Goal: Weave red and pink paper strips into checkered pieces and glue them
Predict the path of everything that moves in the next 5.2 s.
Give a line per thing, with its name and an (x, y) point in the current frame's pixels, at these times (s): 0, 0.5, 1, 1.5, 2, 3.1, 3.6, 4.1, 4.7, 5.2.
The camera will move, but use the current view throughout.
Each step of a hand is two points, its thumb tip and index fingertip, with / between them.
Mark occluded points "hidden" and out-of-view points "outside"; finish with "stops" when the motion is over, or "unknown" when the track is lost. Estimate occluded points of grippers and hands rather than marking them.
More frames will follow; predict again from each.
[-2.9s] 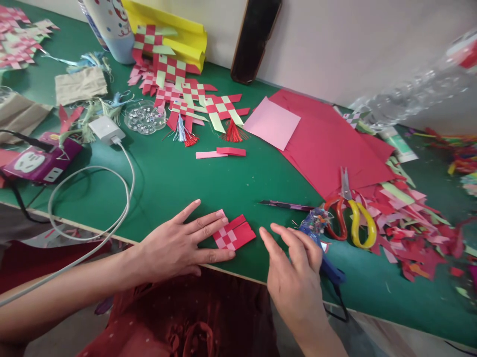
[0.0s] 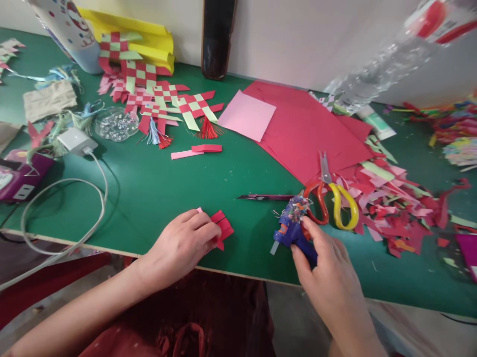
blue hot glue gun: (295, 226) (375, 250) (339, 254) (271, 258) (265, 257) (263, 260) (265, 263) (360, 253) (330, 248) (325, 247)
left hand: (217, 235)/(214, 242) (216, 234)/(214, 243) (214, 233)/(215, 244) (211, 234)/(214, 243) (209, 233)/(216, 241) (210, 235)/(216, 240) (216, 235)/(214, 239) (212, 237)/(224, 239) (215, 250)/(227, 235) (202, 272)/(210, 267)
right hand: (296, 242)/(302, 216) (349, 254)/(349, 244) (336, 262)/(320, 257) (272, 270)/(266, 254) (266, 266)/(262, 250) (264, 268)/(264, 252) (268, 270)/(267, 253) (325, 261)/(370, 235) (317, 253)/(357, 230) (246, 264)/(229, 247)

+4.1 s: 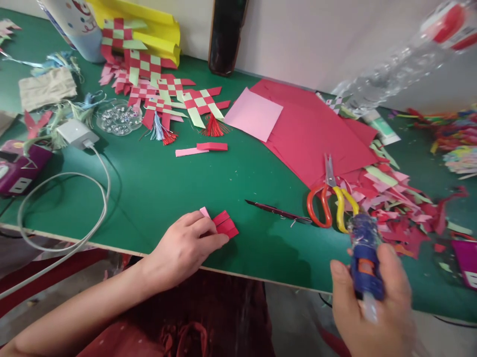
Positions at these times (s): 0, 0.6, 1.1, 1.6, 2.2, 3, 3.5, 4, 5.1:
blue hot glue gun: (366, 258) (333, 251) stops
thin dark tweezers: (278, 211) (278, 211) (278, 211) (278, 211) (278, 211) (302, 169) (293, 175) stops
left hand: (217, 237)/(228, 240) (219, 251)/(232, 235) (207, 273)/(214, 267) (206, 266)/(216, 260) (205, 266)/(215, 260) (206, 274)/(213, 269) (188, 262)/(189, 274) (181, 229)/(190, 223) (199, 252)/(207, 204)
right hand: (329, 264)/(377, 240) (319, 256)/(361, 234) (251, 265)/(236, 249) (253, 243)/(240, 233) (245, 231)/(234, 223) (315, 183)/(313, 179) (287, 207)/(286, 190) (239, 203)/(240, 180) (237, 187)/(245, 167)

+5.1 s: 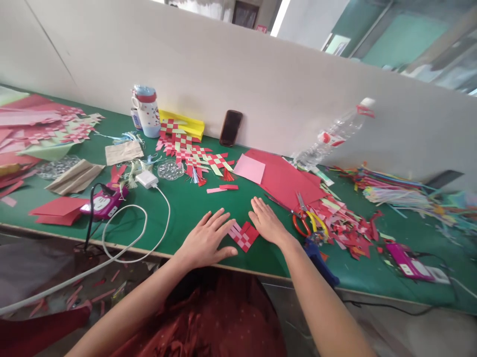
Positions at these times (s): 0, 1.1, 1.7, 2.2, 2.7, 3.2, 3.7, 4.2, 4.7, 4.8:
red and pink woven paper piece: (243, 235) (243, 235) (243, 235) (243, 235) (243, 235) (243, 235) (243, 235) (247, 237) (248, 244) (248, 246)
left hand: (237, 253)/(236, 222) (228, 242)/(227, 218) (228, 242)/(228, 219) (227, 242)/(227, 220) (225, 242)/(226, 221) (235, 257)/(244, 244) (251, 277)/(259, 266) (245, 258)/(250, 250) (242, 262)/(244, 255) (242, 264)/(245, 256)
right hand: (249, 214)/(250, 201) (250, 217)/(249, 221) (273, 232)/(269, 235) (286, 245)/(264, 233) (293, 253)/(269, 239) (299, 294)/(289, 283) (288, 277)/(284, 262) (284, 264)/(283, 250) (257, 246)/(251, 234) (256, 252)/(253, 246)

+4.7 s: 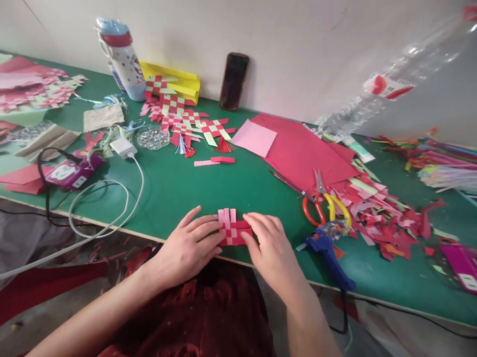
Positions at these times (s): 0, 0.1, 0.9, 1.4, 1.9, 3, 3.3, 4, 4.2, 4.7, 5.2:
red and pink woven paper piece: (233, 227) (233, 230) (236, 234) (229, 252) (234, 236) (221, 228) (223, 227) (224, 228) stops
left hand: (221, 248)/(226, 239) (221, 250)/(228, 241) (230, 264)/(234, 238) (218, 247)/(227, 249) (232, 245)/(228, 211) (203, 238)/(214, 233) (205, 246)/(216, 236) (213, 272)/(226, 241) (213, 277)/(224, 245) (221, 265)/(226, 231) (224, 244)/(227, 233)
right hand: (246, 230)/(241, 216) (244, 237)/(242, 230) (248, 237)/(242, 219) (258, 252)/(260, 221) (249, 240)/(255, 218) (240, 232)/(237, 217) (238, 242)/(232, 233) (237, 242)/(233, 230) (240, 230)/(237, 215) (240, 228)/(238, 219) (285, 235)/(286, 222)

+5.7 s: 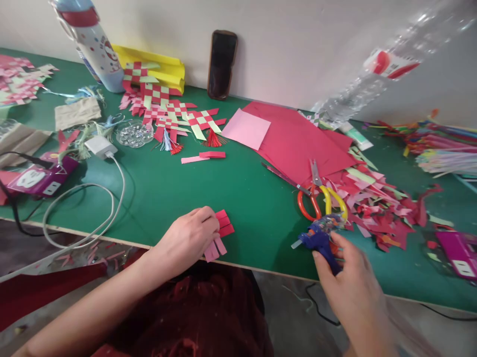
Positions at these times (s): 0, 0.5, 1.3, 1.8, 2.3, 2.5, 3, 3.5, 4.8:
red and pink woven paper piece: (215, 233) (214, 234) (212, 247) (212, 247) (215, 232) stops
blue hot glue gun: (320, 242) (325, 246) (332, 246) (441, 310) (302, 257) (293, 249) (288, 248) (279, 246) (249, 236)
left hand: (217, 228)/(214, 235) (214, 226)/(218, 222) (305, 216)/(306, 218) (304, 201)/(311, 204) (210, 223)/(219, 218) (213, 224)/(218, 221) (212, 224)/(214, 226) (206, 224)/(211, 231) (204, 225)/(208, 235)
right hand: (317, 249)/(330, 232) (323, 255)/(344, 234) (330, 258)/(350, 229) (405, 305)/(416, 283) (304, 272)/(289, 256) (291, 259)/(277, 250) (284, 256)/(273, 247) (279, 256)/(270, 237) (249, 247)/(244, 219)

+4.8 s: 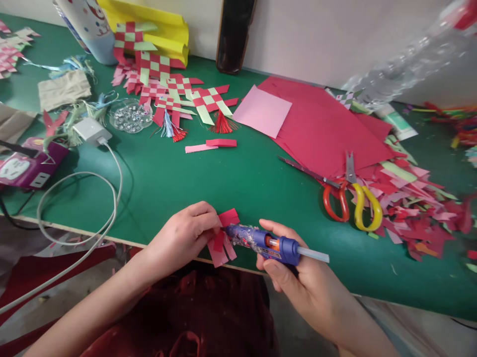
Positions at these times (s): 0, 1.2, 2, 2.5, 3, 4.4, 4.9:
blue hot glue gun: (265, 244) (264, 247) (261, 248) (273, 251) hidden (311, 237) (311, 237)
left hand: (210, 226)/(215, 239) (212, 226)/(214, 239) (212, 226)/(214, 238) (212, 226)/(214, 239) (212, 227)/(219, 227) (215, 283)/(229, 239) (210, 285)/(229, 241)
right hand: (264, 258)/(258, 221) (263, 256)/(259, 223) (262, 255)/(258, 222) (271, 261)/(268, 224) unknown

